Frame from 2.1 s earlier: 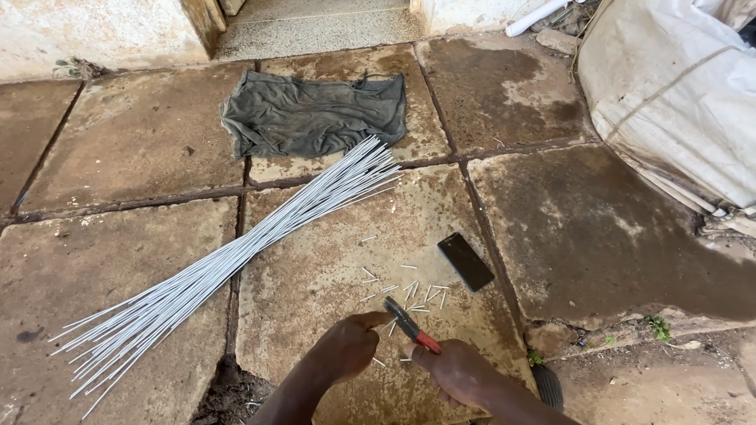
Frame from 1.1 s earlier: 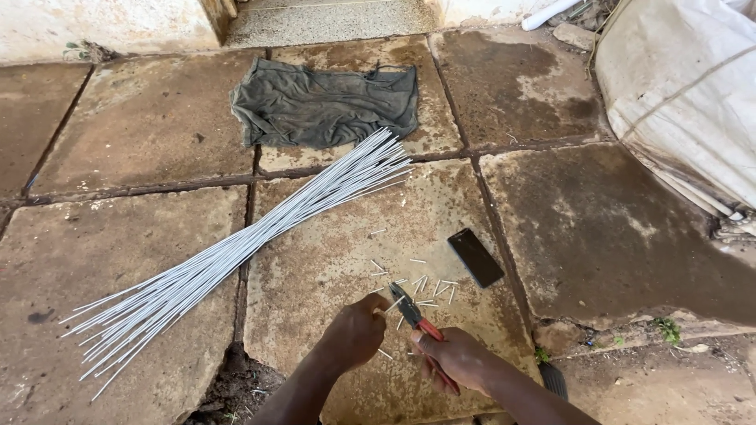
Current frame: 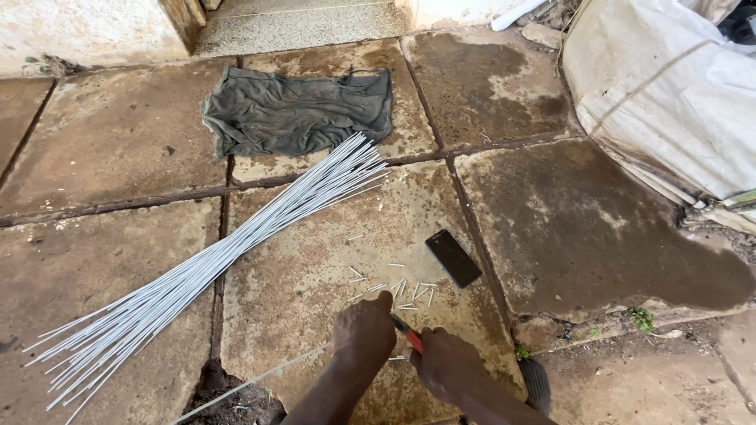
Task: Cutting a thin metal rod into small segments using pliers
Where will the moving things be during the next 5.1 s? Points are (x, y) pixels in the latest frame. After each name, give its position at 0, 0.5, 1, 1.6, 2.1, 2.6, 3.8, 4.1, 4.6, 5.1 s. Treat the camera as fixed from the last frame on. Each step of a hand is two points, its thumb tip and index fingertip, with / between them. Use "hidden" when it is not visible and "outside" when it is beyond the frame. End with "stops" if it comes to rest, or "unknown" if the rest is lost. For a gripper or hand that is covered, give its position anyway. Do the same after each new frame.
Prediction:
red-handled pliers: (409, 334) (413, 323) (401, 322) (399, 326) (402, 327) (404, 326) (395, 327) (395, 326) (398, 323) (405, 320)
single thin metal rod: (317, 352) (374, 300) (371, 302) (374, 309) (377, 311) (378, 308) (367, 308) (369, 308) (372, 308) (365, 304)
left hand: (380, 316)/(386, 314) (358, 309)/(366, 313) (362, 307)/(369, 315) (367, 312)/(374, 323) (369, 312)/(376, 323) (369, 310)/(380, 310) (363, 310)/(372, 321) (366, 311)/(371, 328) (367, 309)/(370, 325) (363, 305)/(371, 304)
right hand: (409, 350)/(424, 357) (406, 342)/(433, 361) (394, 342)/(413, 359) (392, 346)/(409, 363) (395, 341)/(427, 368) (402, 331)/(399, 370) (388, 345)/(405, 357) (387, 345)/(407, 360) (390, 337)/(416, 367) (395, 324)/(395, 352)

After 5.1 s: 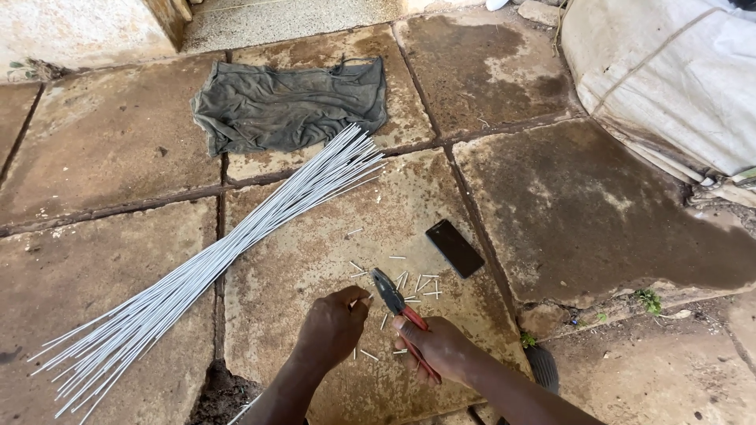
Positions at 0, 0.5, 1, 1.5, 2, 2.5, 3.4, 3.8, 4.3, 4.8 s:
red-handled pliers: (406, 314) (400, 320) (391, 323) (395, 322) (413, 306) (406, 311) (395, 324) (394, 321) (410, 311) (407, 320)
left hand: (363, 301)/(371, 300) (360, 310)/(364, 319) (362, 304)/(369, 322) (363, 308)/(372, 323) (361, 300)/(372, 311) (356, 300)/(365, 311) (359, 309)/(369, 311) (363, 307)/(372, 307) (360, 308)/(361, 326) (356, 310)/(360, 320)
right hand: (396, 319)/(398, 347) (390, 336)/(415, 353) (384, 343)/(405, 357) (391, 335)/(420, 361) (405, 321)/(424, 353) (403, 318)/(393, 354) (387, 342)/(412, 356) (387, 340)/(413, 356) (405, 330)/(425, 354) (400, 328)/(399, 351)

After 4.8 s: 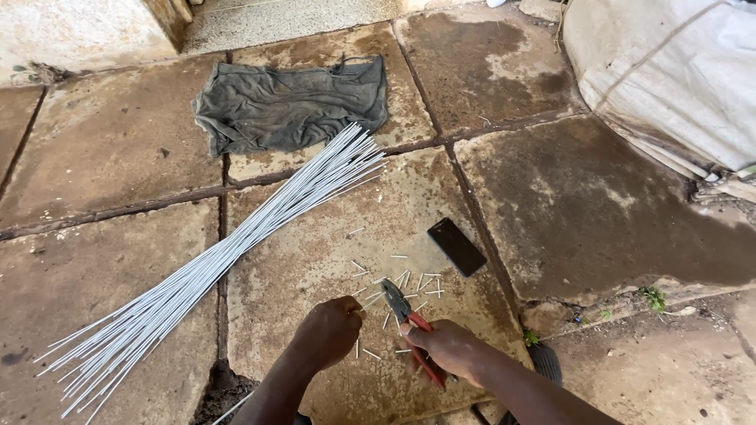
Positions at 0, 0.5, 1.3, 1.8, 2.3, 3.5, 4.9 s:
red-handled pliers: (410, 320) (400, 321) (396, 327) (398, 322) (398, 320) (401, 313) (405, 314)
left hand: (359, 311)/(363, 320) (362, 312)/(369, 324) (363, 314)/(378, 324) (364, 313)/(378, 320) (365, 314)/(363, 334) (353, 310)/(364, 313) (364, 303)/(359, 323)
right hand: (403, 328)/(402, 351) (394, 338)/(418, 353) (394, 360)/(407, 367) (392, 339)/(418, 359) (396, 341)/(416, 365) (396, 335)/(412, 346) (398, 331)/(423, 358)

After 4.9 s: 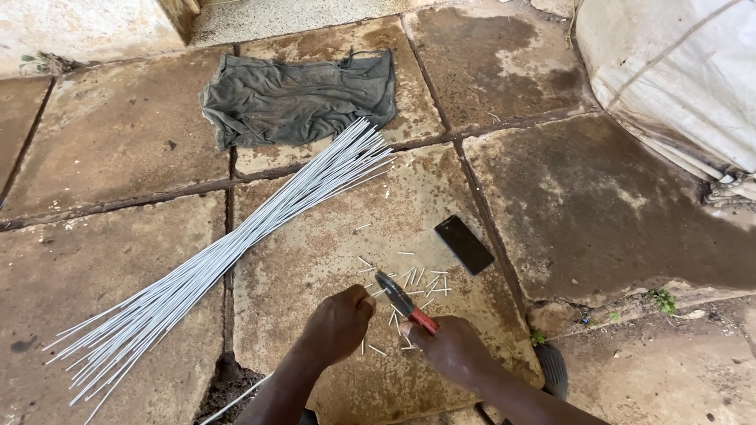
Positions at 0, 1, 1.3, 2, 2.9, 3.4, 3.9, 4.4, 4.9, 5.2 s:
red-handled pliers: (411, 311) (396, 323) (394, 324) (400, 319) (411, 320) (410, 312) (400, 317) (404, 315) (414, 307) (413, 308)
left hand: (369, 299)/(364, 318) (362, 304)/(372, 309) (364, 304)/(364, 325) (375, 305)/(380, 323) (374, 300)/(380, 305) (365, 307)/(377, 310) (369, 303)/(379, 317) (374, 302)/(381, 319) (376, 293)/(373, 307) (375, 296)/(374, 307)
right hand: (403, 327)/(428, 355) (390, 343)/(415, 359) (389, 345)/(411, 360) (392, 338)/(422, 358) (410, 329)/(402, 363) (402, 332)/(419, 351) (394, 342)/(420, 353) (395, 335)/(426, 354) (412, 329)/(428, 350) (408, 324)/(421, 351)

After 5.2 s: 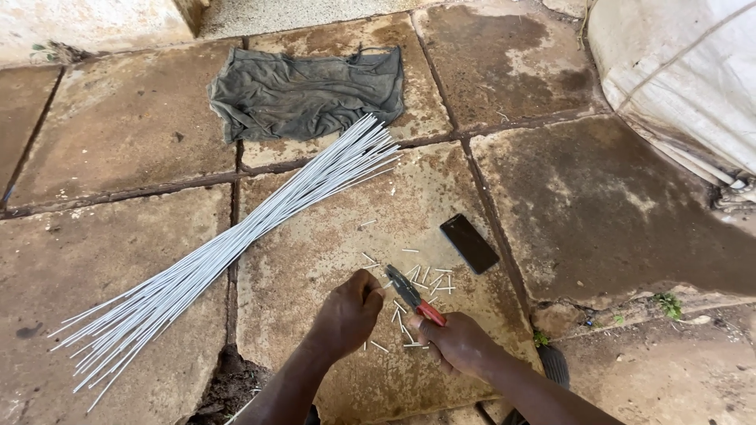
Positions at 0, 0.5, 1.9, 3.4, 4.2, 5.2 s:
red-handled pliers: (417, 305) (417, 315) (403, 315) (410, 312) (406, 315) (417, 301)
single thin metal rod: (386, 286) (375, 297) (376, 298) (375, 294) (376, 298) (382, 291)
left hand: (380, 291)/(378, 302) (367, 305)/(373, 310) (375, 300)/(380, 318) (365, 302)/(368, 312) (375, 298)/(380, 309) (377, 293)/(385, 300)
right hand: (411, 320)/(424, 348) (410, 331)/(435, 350) (399, 334)/(420, 355) (401, 332)/(426, 346) (401, 337)/(423, 349) (408, 311)/(417, 343)

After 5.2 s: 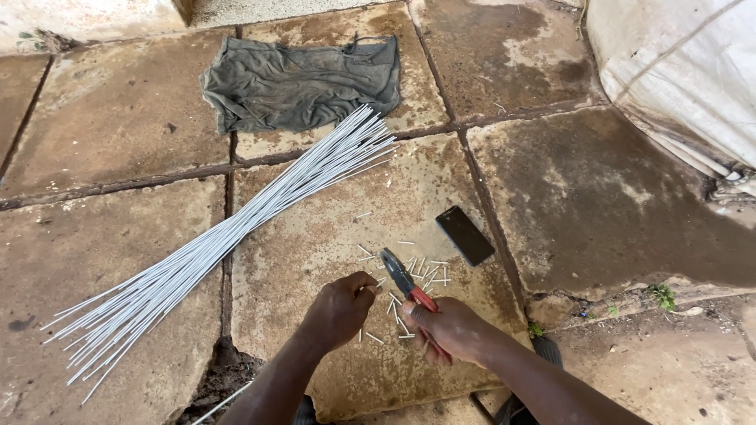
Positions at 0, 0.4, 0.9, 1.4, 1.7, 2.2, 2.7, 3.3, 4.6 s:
red-handled pliers: (412, 294) (410, 299) (399, 306) (403, 305) (405, 305) (408, 301) (408, 296) (406, 302) (399, 309)
left hand: (372, 286)/(380, 293) (371, 291)/(379, 291) (371, 294)/(382, 307) (373, 295)/(381, 312) (368, 302)/(366, 321) (373, 294)/(368, 317) (375, 283)/(372, 304) (364, 290)/(377, 291) (370, 292)/(375, 311)
right hand: (404, 304)/(413, 335) (404, 317)/(425, 334) (394, 326)/(414, 341) (398, 323)/(418, 345) (403, 322)/(430, 345) (402, 324)/(423, 340) (399, 315)/(410, 342) (404, 320)/(402, 326) (396, 331)/(409, 338)

